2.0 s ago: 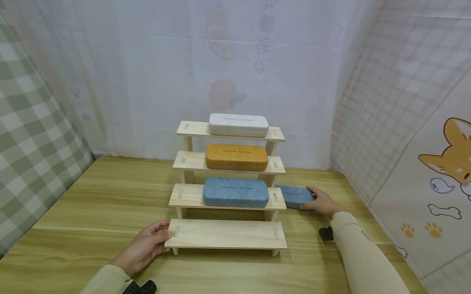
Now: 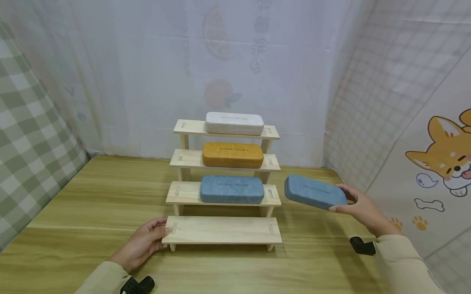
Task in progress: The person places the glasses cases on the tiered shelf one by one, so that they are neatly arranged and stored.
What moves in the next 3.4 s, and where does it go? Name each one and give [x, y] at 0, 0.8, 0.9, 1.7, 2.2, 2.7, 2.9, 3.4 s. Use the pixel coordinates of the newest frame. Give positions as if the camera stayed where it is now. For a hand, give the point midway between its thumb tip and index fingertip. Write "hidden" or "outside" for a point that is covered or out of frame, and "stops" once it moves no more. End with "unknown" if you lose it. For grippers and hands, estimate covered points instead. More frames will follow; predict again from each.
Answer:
blue glasses case: [315, 193] [306, 217] [304, 219] [270, 229] [251, 227] [240, 226] [236, 226] [232, 226]
right hand: [339, 196] [331, 215] [329, 218] [294, 228] [275, 225] [262, 224] [259, 224] [255, 225]

